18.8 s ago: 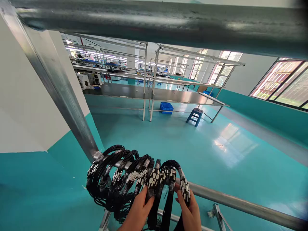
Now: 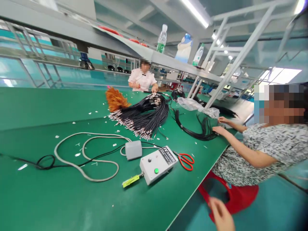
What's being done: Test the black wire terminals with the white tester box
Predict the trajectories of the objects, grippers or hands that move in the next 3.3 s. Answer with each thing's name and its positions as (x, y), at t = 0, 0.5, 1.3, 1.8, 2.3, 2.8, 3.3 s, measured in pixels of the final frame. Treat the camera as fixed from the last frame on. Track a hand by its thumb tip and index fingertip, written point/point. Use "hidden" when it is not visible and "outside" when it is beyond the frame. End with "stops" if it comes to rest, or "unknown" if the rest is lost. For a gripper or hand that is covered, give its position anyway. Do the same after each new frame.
red-handled scissors: (184, 160) (187, 162) (157, 181) outside outside outside outside
right hand: (205, 183)/(204, 180) (190, 162)/(188, 162) (145, 188)/(148, 180) outside outside outside outside

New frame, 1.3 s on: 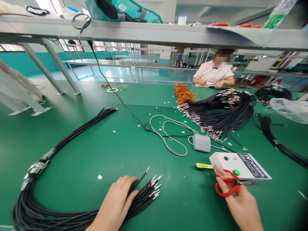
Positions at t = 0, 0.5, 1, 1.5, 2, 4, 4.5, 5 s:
red-handled scissors: (231, 183) (175, 178) (160, 181) (159, 180) (164, 179) (165, 187) (161, 174) (149, 162)
single black wire: (140, 180) (140, 183) (141, 189) (142, 188) (145, 184) (136, 176) (140, 180) (139, 193)
left hand: (137, 190)/(140, 182) (141, 178)/(144, 183) (143, 185)/(143, 195) (144, 183)/(146, 191) (142, 183)/(145, 188) (139, 170)/(135, 180) (142, 177)/(143, 185) (139, 181)/(139, 197)
right hand: (218, 180)/(218, 176) (160, 178)/(165, 179) (150, 179)/(153, 181) (151, 175)/(153, 176) (148, 176)/(155, 177) (147, 187)/(158, 189) (143, 172)/(154, 172) (131, 164)/(142, 160)

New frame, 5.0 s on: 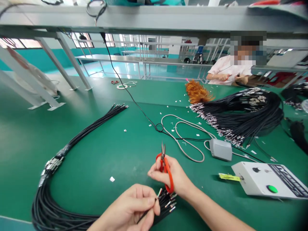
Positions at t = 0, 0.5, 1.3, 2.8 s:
red-handled scissors: (165, 168) (183, 181) (188, 184) (187, 192)
single black wire: (154, 201) (154, 182) (157, 186) (163, 191)
left hand: (159, 193)/(157, 210) (161, 181)/(154, 189) (157, 187)/(159, 195) (169, 185)/(164, 193)
right hand: (147, 170)/(158, 166) (164, 183)/(172, 182) (169, 180)/(175, 182) (168, 187)/(178, 190)

